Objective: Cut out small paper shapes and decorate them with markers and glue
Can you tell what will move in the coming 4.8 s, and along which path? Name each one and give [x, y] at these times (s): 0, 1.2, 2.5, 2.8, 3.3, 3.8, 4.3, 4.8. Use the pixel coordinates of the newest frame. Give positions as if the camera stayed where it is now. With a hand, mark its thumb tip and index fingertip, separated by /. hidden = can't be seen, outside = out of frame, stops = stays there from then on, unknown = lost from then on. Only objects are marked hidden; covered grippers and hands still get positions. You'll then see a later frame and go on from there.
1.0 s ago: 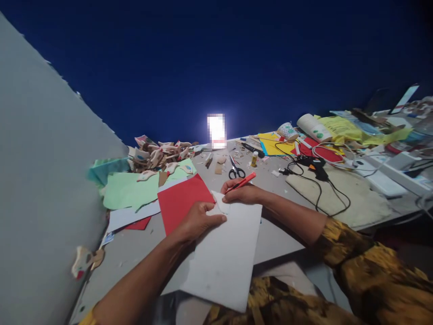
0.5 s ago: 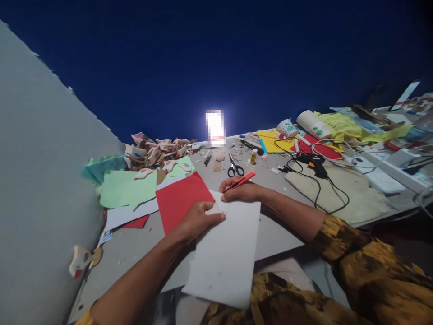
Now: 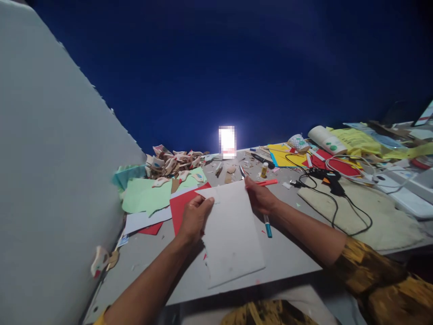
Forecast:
large white foam sheet: [232, 232] [237, 241] hidden [238, 233] stops
red craft knife: [264, 184] [258, 188] hidden [241, 205] [245, 204] [239, 191] [236, 196] [236, 197]
small white foam cutout: [205, 193] [201, 193] [218, 190] [218, 192] [216, 194] [218, 194] [222, 201] [223, 202]
left hand: [216, 199]/[212, 204] [208, 197]/[206, 198] [222, 199]/[220, 192] [222, 201]/[220, 193] [218, 196]/[217, 194] [220, 193]/[220, 188] [223, 196]/[222, 192] [225, 197]/[223, 193]
right hand: [242, 177]/[238, 186] [237, 204]/[232, 198] unknown

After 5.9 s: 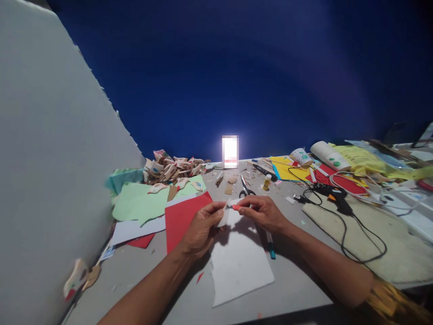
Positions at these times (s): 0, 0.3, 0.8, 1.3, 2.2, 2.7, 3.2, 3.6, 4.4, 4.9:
red craft knife: [239, 209] [245, 198] [241, 208] [244, 195] [243, 194] [245, 204] [241, 203] [238, 218] [239, 217] [240, 214]
small white foam cutout: [224, 216] [224, 213] [225, 215] [220, 208] [222, 208] [226, 214] [216, 202] [220, 204] [223, 206] [223, 206]
left hand: [227, 211]/[227, 206] [226, 209]/[226, 204] [227, 209]/[224, 203] [222, 208]/[217, 202] [222, 208]/[218, 203] [231, 217]/[225, 203] [223, 206]/[222, 203] [224, 207]/[219, 195] [226, 211]/[222, 199] [226, 213]/[223, 201]
right hand: [238, 207]/[235, 209] [243, 197]/[242, 203] [239, 208]/[236, 209] [243, 198]/[236, 193] [243, 197]/[241, 202] [235, 215]/[237, 212] [241, 200]/[239, 216] [236, 217]/[244, 227] [237, 216]/[244, 225] [238, 215]/[246, 221]

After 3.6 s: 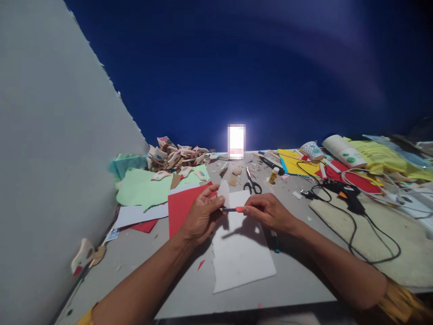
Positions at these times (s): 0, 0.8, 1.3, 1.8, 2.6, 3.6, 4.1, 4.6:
red craft knife: [242, 209] [243, 209] [244, 206] [244, 208] [246, 206] [247, 202] [253, 190] [253, 194]
small white foam cutout: [224, 194] [227, 197] [227, 197] [227, 198] [230, 199] [229, 201] [230, 202] [237, 207]
left hand: [229, 198]/[223, 185] [230, 202]/[226, 190] [229, 204]/[227, 192] [230, 204]/[227, 193] [231, 208]/[231, 196] [231, 207]/[229, 197] [234, 207]/[230, 195] [239, 212]/[227, 201]
right hand: [240, 208]/[247, 219] [241, 208]/[248, 217] [242, 206]/[249, 214] [241, 208]/[248, 216] [243, 206]/[251, 214] [244, 202]/[252, 210] [251, 190]/[257, 201] [242, 209]/[242, 209]

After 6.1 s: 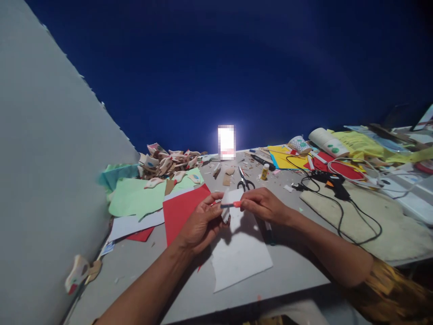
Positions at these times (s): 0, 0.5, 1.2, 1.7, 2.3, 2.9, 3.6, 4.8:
red craft knife: [239, 204] [238, 208] [240, 201] [244, 193] [249, 186] [254, 181] [239, 195] [239, 204]
small white foam cutout: [225, 207] [226, 209] [225, 208] [226, 207] [232, 212] [228, 201] [224, 208] [227, 218]
left hand: [228, 208]/[225, 196] [230, 211]/[224, 196] [227, 208]/[224, 196] [228, 207]/[226, 196] [232, 214]/[231, 206] [229, 205]/[226, 206] [225, 204]/[224, 196] [229, 208]/[224, 198]
right hand: [241, 200]/[244, 212] [236, 207]/[248, 216] [239, 201]/[247, 211] [241, 196]/[243, 206] [238, 202]/[235, 194] [241, 185]/[241, 193] [239, 194]/[238, 206] [238, 205]/[240, 212]

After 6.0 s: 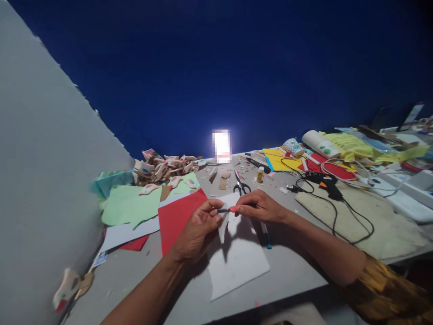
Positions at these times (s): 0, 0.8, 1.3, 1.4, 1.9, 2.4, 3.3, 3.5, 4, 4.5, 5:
red craft knife: [235, 209] [242, 198] [242, 198] [241, 200] [238, 193] [232, 210] [233, 209] [234, 207] [236, 209] stops
small white foam cutout: [223, 226] [221, 223] [226, 215] [226, 213] [220, 210] [222, 216] [224, 221] [224, 221] [224, 224] [224, 226] [224, 228]
left hand: [227, 217]/[221, 207] [223, 216]/[221, 206] [229, 216]/[221, 205] [229, 216]/[221, 205] [222, 210]/[215, 199] [222, 212]/[217, 200] [224, 214]/[218, 203] [225, 215]/[219, 204] [225, 217]/[220, 204] stops
right hand: [235, 211]/[236, 218] [241, 198]/[243, 208] [231, 212]/[233, 212] [233, 211]/[234, 212] [239, 192]/[239, 203] [231, 209]/[236, 217] [234, 209]/[237, 215] [235, 206]/[239, 214] [235, 208]/[239, 216] stops

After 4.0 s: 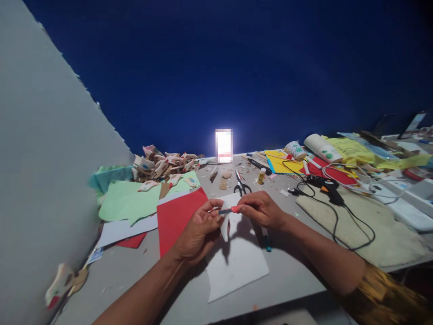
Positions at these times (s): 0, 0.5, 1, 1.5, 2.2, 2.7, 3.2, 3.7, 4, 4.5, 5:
red craft knife: [237, 209] [238, 209] [238, 212] [239, 208] [247, 193] [249, 192] [243, 194] [249, 187] [242, 193] [241, 190] [232, 216]
small white foam cutout: [225, 225] [225, 227] [225, 229] [226, 230] [229, 228] [234, 232] [232, 221] [229, 207] [220, 206] [211, 207] [213, 207]
left hand: [227, 217]/[221, 204] [227, 218]/[222, 205] [227, 219]/[223, 206] [228, 224]/[223, 207] [233, 227]/[225, 210] [236, 230]/[227, 214] [228, 215]/[221, 212] [221, 204]/[223, 206] [225, 210]/[222, 206] [218, 207]/[215, 206] [220, 209]/[216, 199]
right hand: [237, 209]/[240, 217] [238, 208]/[240, 218] [238, 210]/[239, 219] [240, 207]/[239, 216] [241, 204]/[235, 205] [242, 203]/[243, 206] [233, 213]/[236, 212] [235, 202]/[238, 201] [228, 209]/[232, 208] [242, 190]/[234, 204] [231, 214]/[237, 224]

